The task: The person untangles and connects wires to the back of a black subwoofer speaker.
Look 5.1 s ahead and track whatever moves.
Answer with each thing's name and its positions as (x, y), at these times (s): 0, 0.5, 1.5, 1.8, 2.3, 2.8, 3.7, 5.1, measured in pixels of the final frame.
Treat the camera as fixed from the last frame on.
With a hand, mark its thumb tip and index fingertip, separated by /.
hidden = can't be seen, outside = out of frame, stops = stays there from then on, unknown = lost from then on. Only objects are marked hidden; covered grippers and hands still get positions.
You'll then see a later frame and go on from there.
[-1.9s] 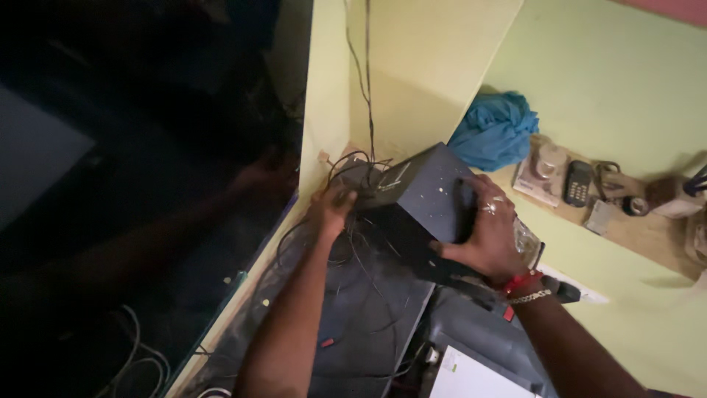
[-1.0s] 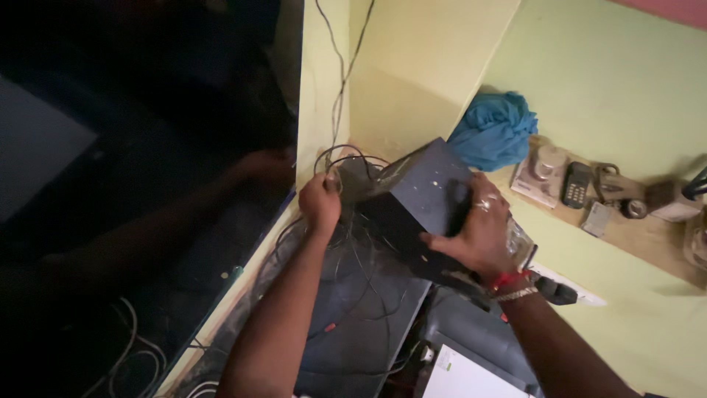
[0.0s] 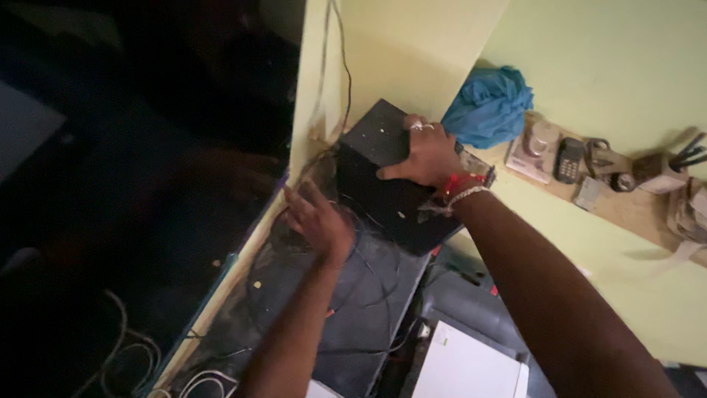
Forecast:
thick black power cord: (370, 232) (362, 225) (376, 249) (399, 256) (433, 249) (470, 239) (532, 246) (524, 371)
left hand: (342, 206)/(310, 180) (390, 262)/(385, 246) (419, 277)/(418, 276) (448, 260)/(445, 260) (450, 257)/(447, 254) (458, 264)/(445, 253) (373, 233)/(372, 227) (332, 250)/(322, 236)
right hand: (383, 179)/(408, 121) (384, 170)/(407, 121) (378, 171)/(405, 115) (367, 181)/(397, 120) (502, 184)/(516, 182) (476, 210)/(469, 209) (652, 241)/(637, 224) outside

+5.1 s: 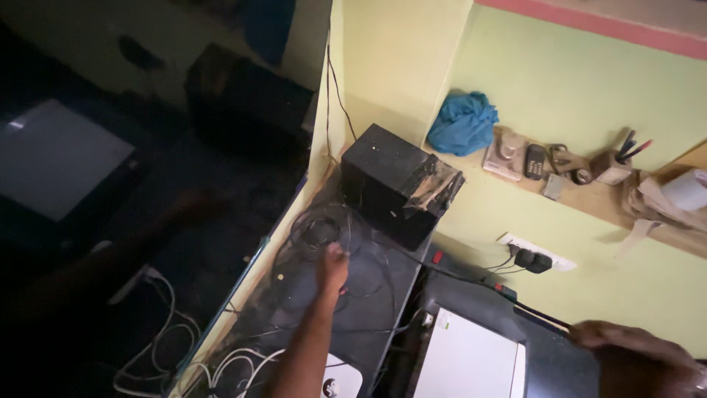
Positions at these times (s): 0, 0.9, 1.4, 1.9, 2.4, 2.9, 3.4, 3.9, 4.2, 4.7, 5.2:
thick black power cord: (486, 287) (467, 241) (521, 292) (565, 222) (443, 106) (379, 258) (401, 270) (394, 256) (394, 256) (376, 260) (355, 263)
coiled thin black speaker wire: (320, 232) (323, 235) (322, 243) (322, 247) (307, 248) (300, 275) (301, 300) (319, 322) (326, 326) stops
left hand: (345, 251)/(336, 240) (339, 233)/(342, 238) (316, 235)/(321, 224) (313, 239)/(321, 226) (299, 245)/(306, 217) (285, 235)/(304, 209) (306, 286)/(300, 259) (329, 344)/(327, 319) (362, 365)/(356, 332) (378, 369)/(372, 331) (396, 380)/(391, 334)
right hand: (684, 361)/(619, 331) (575, 280)/(568, 273) (594, 272)/(537, 273) (479, 178)/(448, 184) (492, 116)/(451, 90) (429, 218)/(412, 238) (430, 267)/(418, 268) (342, 297)/(339, 300) (341, 270)/(342, 281) (410, 253)/(413, 242) (355, 291)/(356, 298)

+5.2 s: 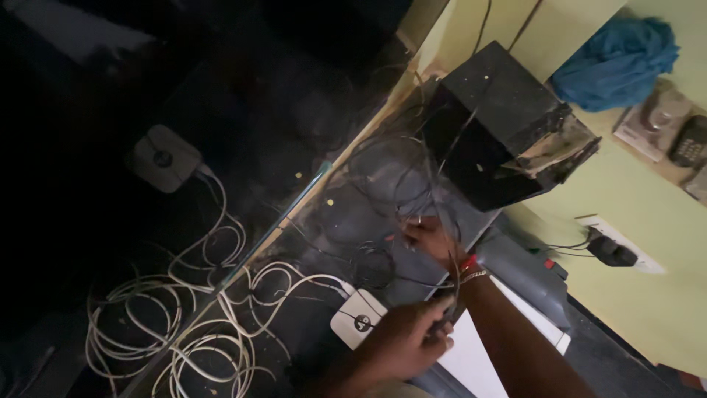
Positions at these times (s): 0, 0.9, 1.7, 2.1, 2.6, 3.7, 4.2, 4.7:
thick black power cord: (425, 205) (432, 207) (618, 138) (578, 80) outside outside outside outside
left hand: (452, 345)/(454, 296) (412, 221)/(413, 219) (413, 188)/(414, 165) (407, 140)/(408, 122) (446, 112)/(438, 100) (448, 66)/(443, 36) (460, 171)/(456, 156) (687, 189)/(677, 129)
right hand: (406, 229)/(404, 236) (410, 242)/(402, 245) (471, 223)/(460, 216) (480, 201)/(475, 195) (522, 20)/outside outside outside outside

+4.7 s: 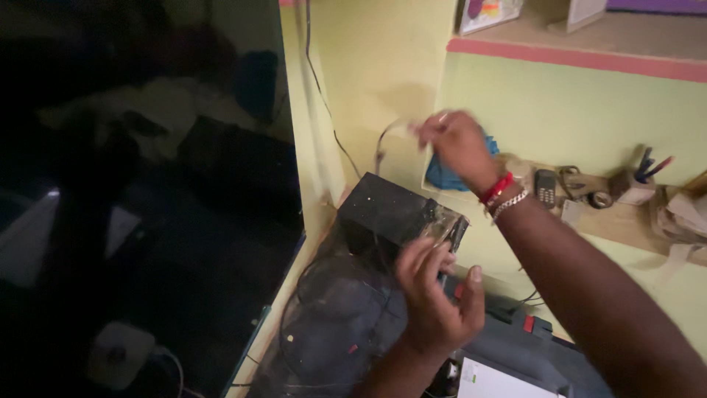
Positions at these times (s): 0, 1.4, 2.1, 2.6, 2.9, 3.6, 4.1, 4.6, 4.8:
thick black power cord: (392, 127) (499, 197) (528, 239) (522, 287) (531, 269) (532, 230) (557, 254) (584, 236) (591, 239)
left hand: (471, 264)/(436, 235) (347, 239)/(321, 209) (367, 233)/(381, 245) (382, 250)/(377, 258) (358, 217)/(362, 221) (383, 162)/(368, 154) (393, 192)/(387, 176) (467, 268)/(466, 265) (489, 307)/(486, 317)
right hand: (413, 129)/(423, 143) (661, 212)/(659, 207) (645, 232)/(625, 239) outside/(597, 378) (634, 384)/(608, 362) (669, 288)/(652, 274) outside outside outside

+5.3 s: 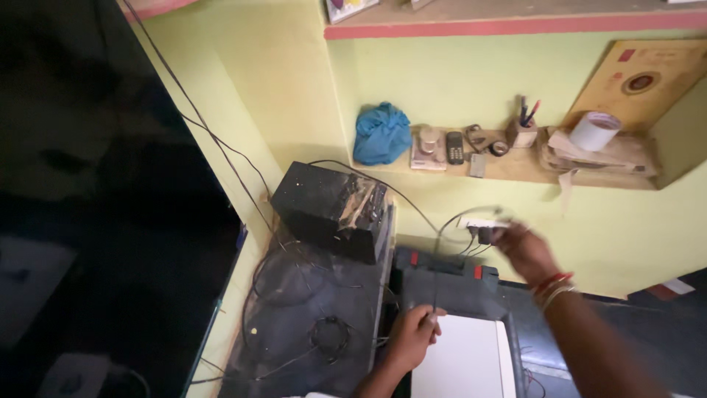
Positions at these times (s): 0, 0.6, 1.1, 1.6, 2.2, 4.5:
black subwoofer speaker: (329, 210) (329, 210) (329, 210) (342, 218) (345, 208) (347, 213)
thick black power cord: (464, 212) (475, 366) (475, 396) (495, 351) (445, 353) (424, 315)
left hand: (433, 313)/(444, 314) outside outside outside outside (344, 379)/(349, 361)
right hand: (502, 228)/(500, 228) (478, 311)/(474, 311) (472, 358)/(461, 346) (395, 261)/(403, 230) (388, 237)/(401, 171) (401, 309)/(400, 308)

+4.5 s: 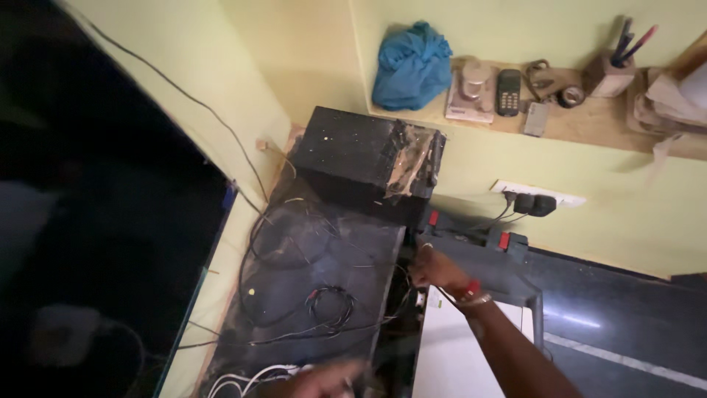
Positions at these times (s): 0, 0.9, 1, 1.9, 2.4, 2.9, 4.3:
thick black power cord: (444, 293) (410, 59) (407, 51) (444, 191) (436, 199) hidden hidden
coiled thin black speaker wire: (329, 306) (329, 306) (329, 306) (329, 306) (329, 306) (329, 306) (275, 222)
left hand: (346, 376)/(353, 349) (425, 67)/(410, 53) (429, 53)/(412, 40) (401, 231)/(385, 216) (386, 192)/(378, 192) (357, 285)/(346, 280) (269, 240)/(264, 237)
right hand: (414, 274)/(412, 273) (441, 121)/(422, 121) (462, 100)/(434, 107) (456, 212)/(453, 209) (433, 238)/(437, 221) (403, 275)/(405, 264) (293, 209)/(280, 187)

